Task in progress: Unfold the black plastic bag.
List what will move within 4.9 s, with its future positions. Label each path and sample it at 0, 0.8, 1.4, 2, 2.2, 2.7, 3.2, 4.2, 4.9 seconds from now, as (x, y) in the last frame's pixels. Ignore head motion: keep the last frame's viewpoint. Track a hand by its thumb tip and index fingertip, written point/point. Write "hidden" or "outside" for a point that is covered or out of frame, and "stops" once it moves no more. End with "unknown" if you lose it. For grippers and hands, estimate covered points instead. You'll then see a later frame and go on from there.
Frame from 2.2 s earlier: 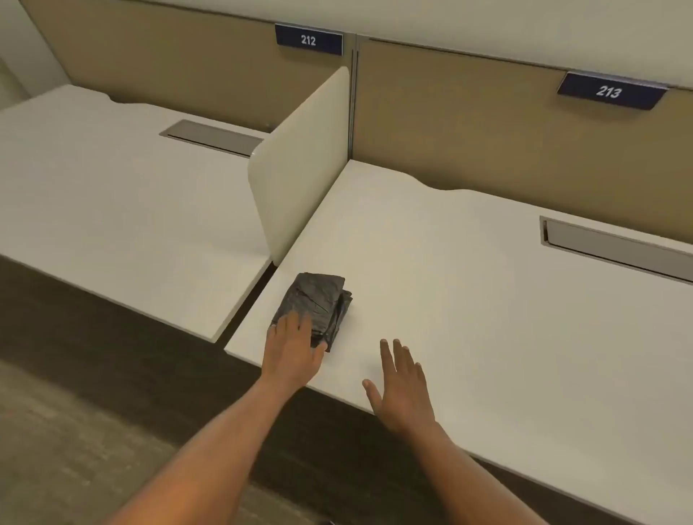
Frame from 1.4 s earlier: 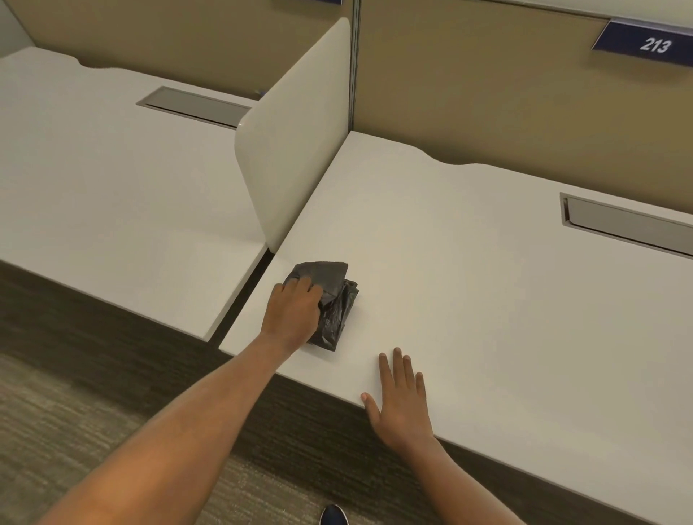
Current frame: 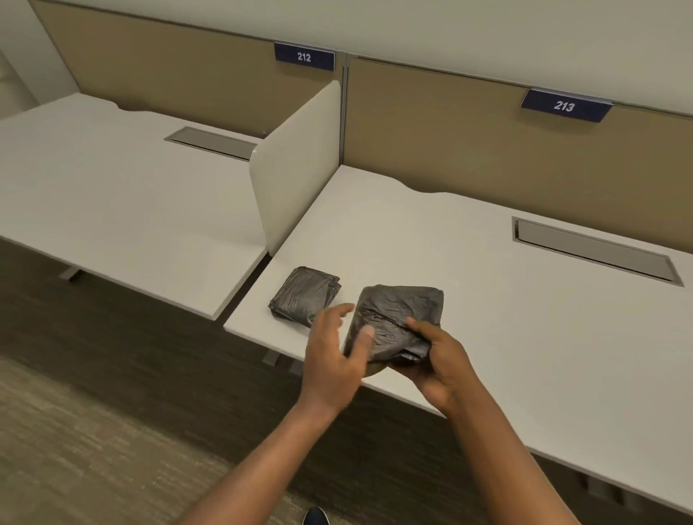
black plastic bag: (397, 320) outside outside outside outside outside outside hidden hidden
left hand: (373, 328)/(357, 306) outside outside outside outside outside outside unknown
right hand: (401, 325)/(392, 321) outside outside outside outside outside unknown

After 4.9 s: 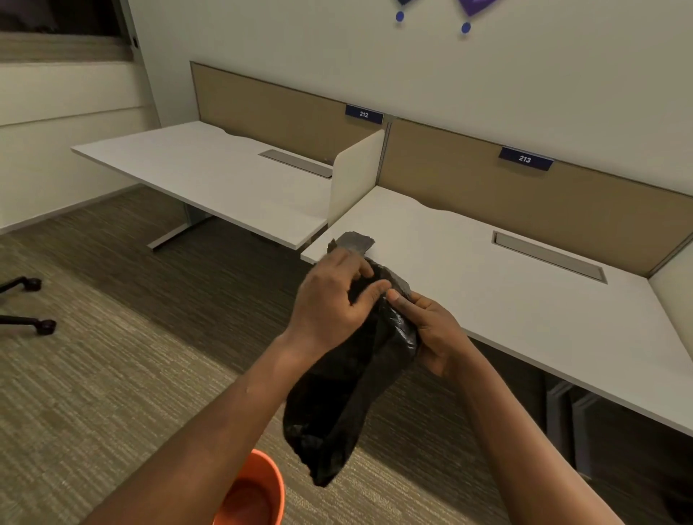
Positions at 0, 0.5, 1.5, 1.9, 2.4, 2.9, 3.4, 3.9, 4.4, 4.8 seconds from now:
black plastic bag: (349, 373) (390, 388) (386, 340) (380, 332) (383, 356) (371, 308) (384, 360) (357, 307) (318, 307) (345, 212)
left hand: (385, 280)/(371, 277) (386, 284)/(374, 276) (338, 254)/(338, 248) (337, 263)/(347, 257) (380, 312)/(391, 285) (314, 284)/(277, 292) (356, 310)/(361, 314) (331, 275)/(319, 284) (268, 227)/(265, 226) (267, 268)/(269, 259)
right hand: (387, 295)/(376, 301) (388, 302)/(375, 309) (419, 267)/(408, 281) (420, 267)/(407, 283) (408, 269)/(397, 274) (440, 271)/(427, 270) (406, 281)/(399, 295) (437, 306)/(432, 301) (401, 265)/(391, 270) (378, 287)/(372, 266)

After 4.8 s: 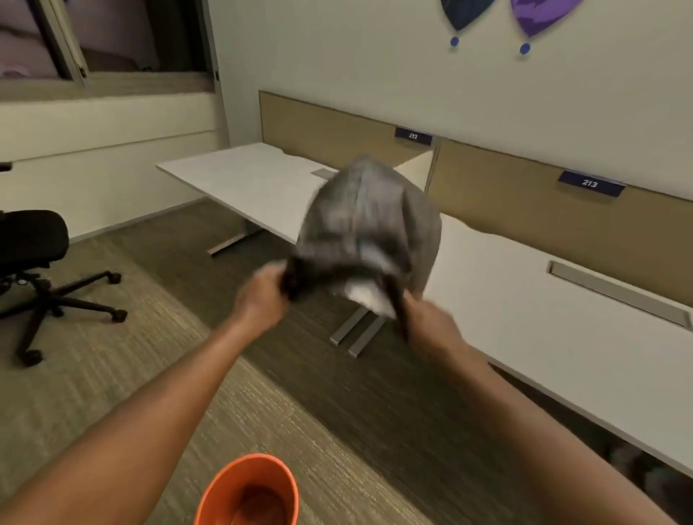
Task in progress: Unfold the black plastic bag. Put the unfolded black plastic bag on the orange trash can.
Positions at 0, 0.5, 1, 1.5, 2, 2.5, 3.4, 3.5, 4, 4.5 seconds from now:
black plastic bag: (368, 233) (335, 311) (323, 444) (358, 421) (318, 442) (290, 328) (225, 462) (230, 478) (244, 501) (246, 497)
left hand: (289, 281)/(293, 273) (247, 238)/(245, 223) (272, 354)/(278, 345) (334, 353)/(334, 344) (232, 413)/(240, 409) (237, 388)/(230, 390) (158, 440)/(171, 435) (160, 444)/(172, 441) (176, 485)/(187, 479) (195, 485)/(193, 490)
right hand: (396, 310)/(393, 288) (444, 241)/(440, 221) (395, 404)/(393, 394) (363, 358)/(353, 353) (387, 371)/(377, 375) (311, 413)/(315, 402) (295, 438)/(279, 437) (298, 434)/(285, 431) (304, 453)/(292, 455) (292, 452)/(295, 448)

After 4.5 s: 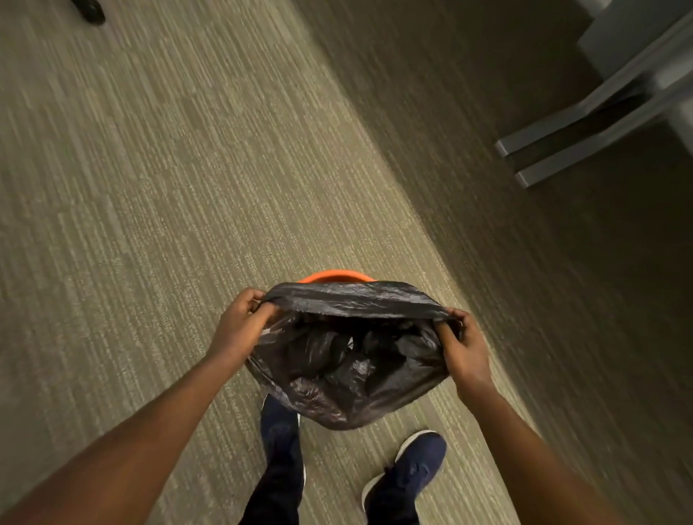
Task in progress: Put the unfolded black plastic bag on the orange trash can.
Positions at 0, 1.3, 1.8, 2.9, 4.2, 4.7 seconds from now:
black plastic bag: (350, 352) (343, 321) (344, 322) (341, 340) stops
left hand: (276, 304)/(274, 304) (278, 300)/(284, 307) (276, 343)/(275, 349) (284, 397)/(292, 390) (288, 367)/(299, 366) (271, 377)/(284, 371)
right hand: (436, 317)/(439, 311) (404, 316)/(394, 319) (402, 337)/(411, 336) (390, 393)/(383, 391) (385, 351)/(384, 356) (409, 335)/(396, 336)

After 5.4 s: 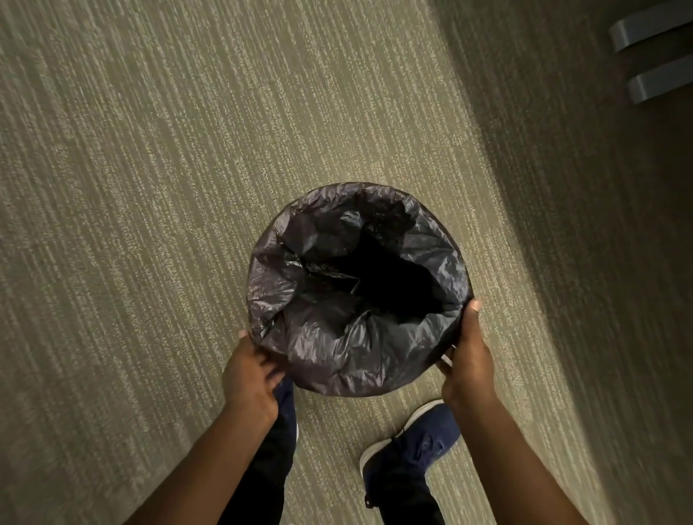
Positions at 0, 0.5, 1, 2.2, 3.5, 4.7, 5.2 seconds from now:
black plastic bag: (360, 289) (367, 258) (368, 257) (352, 287) (360, 288) (355, 289) (365, 288)
orange trash can: (360, 294) (368, 266) (370, 262) (352, 293) (343, 289) (355, 300) (375, 299)
left hand: (252, 330)/(276, 331) (296, 334)/(309, 324) (292, 314)/(305, 307) (291, 178)/(292, 192) (267, 235)/(263, 257) (268, 234)/(253, 240) (309, 385)/(316, 352)
right hand: (473, 299)/(443, 304) (428, 318)/(412, 310) (422, 321)/(402, 317) (448, 208)/(439, 246) (323, 272)/(322, 285) (447, 291)/(486, 286) (431, 330)/(433, 320)

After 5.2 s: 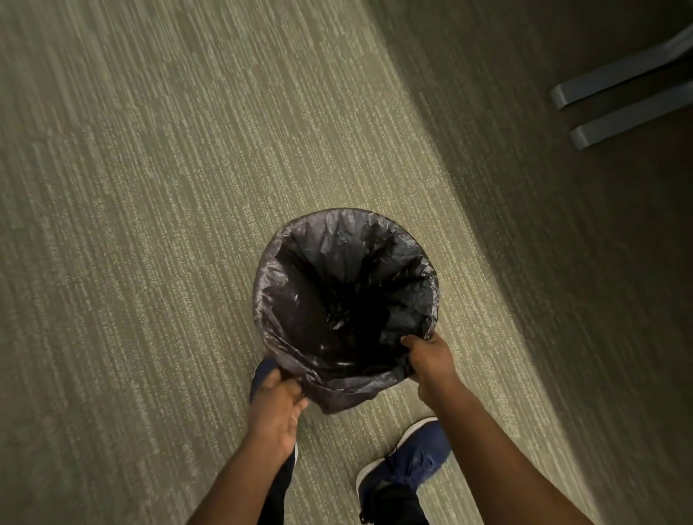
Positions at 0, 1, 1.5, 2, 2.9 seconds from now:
black plastic bag: (346, 306) outside outside outside outside
orange trash can: (346, 310) outside outside outside outside
left hand: (300, 388)/(306, 360) (585, 293)/(609, 282) (616, 171)/(611, 199) (634, 91)/(641, 80) (652, 177)/(649, 181)
right hand: (404, 341)/(404, 333) outside outside (685, 204)/(677, 200) (687, 216)/(678, 219)

